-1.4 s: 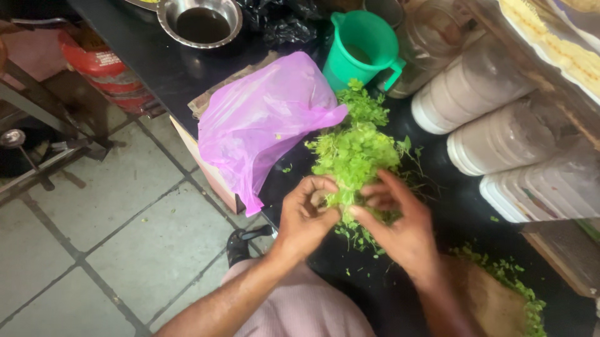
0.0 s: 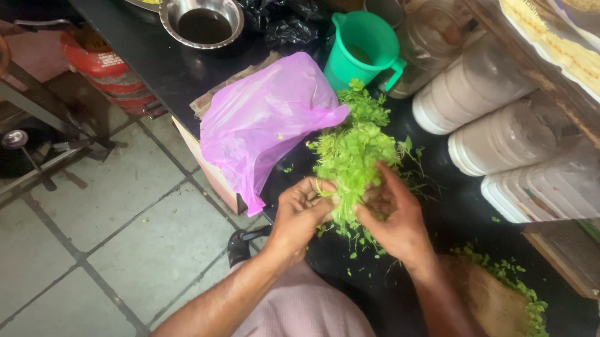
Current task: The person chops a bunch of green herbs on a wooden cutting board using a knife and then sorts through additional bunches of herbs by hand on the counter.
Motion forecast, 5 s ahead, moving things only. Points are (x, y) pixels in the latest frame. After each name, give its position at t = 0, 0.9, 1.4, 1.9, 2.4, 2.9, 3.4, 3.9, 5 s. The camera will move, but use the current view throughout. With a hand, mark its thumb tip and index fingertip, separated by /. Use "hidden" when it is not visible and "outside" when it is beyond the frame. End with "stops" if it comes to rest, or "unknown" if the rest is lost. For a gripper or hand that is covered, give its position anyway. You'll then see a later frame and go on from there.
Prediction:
bunch of green coriander: (354, 176) (351, 173) (351, 175) (354, 175) (355, 175) (356, 178) (366, 185) (370, 185) (373, 198)
left hand: (335, 199)/(333, 191) (335, 197)/(332, 188) (331, 193)/(327, 187) (332, 194)/(331, 187) (338, 204)/(337, 196) (329, 198)/(331, 191) (330, 194)/(331, 186) (341, 189)/(318, 157) (343, 212)/(338, 181)
right hand: (356, 209)/(376, 162) (356, 199)/(374, 168) (371, 217)/(370, 184) (369, 205)/(385, 171) (353, 191)/(362, 154) (378, 219)/(389, 181) (380, 186)/(391, 159) (385, 189)/(394, 167) (415, 208)/(427, 177)

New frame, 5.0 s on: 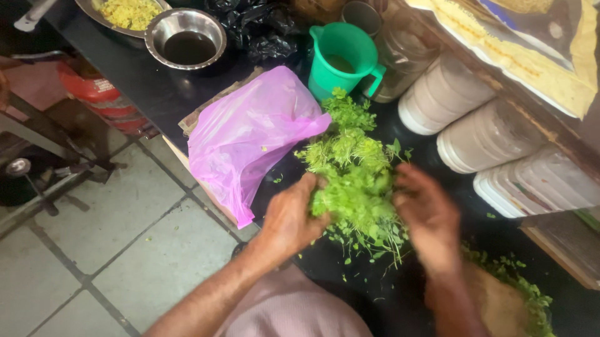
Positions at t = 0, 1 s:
bunch of green coriander: (356, 200) (368, 228)
left hand: (328, 216)/(321, 187) (363, 220)/(378, 196)
right hand: (400, 206)/(409, 174) (364, 238)/(354, 213)

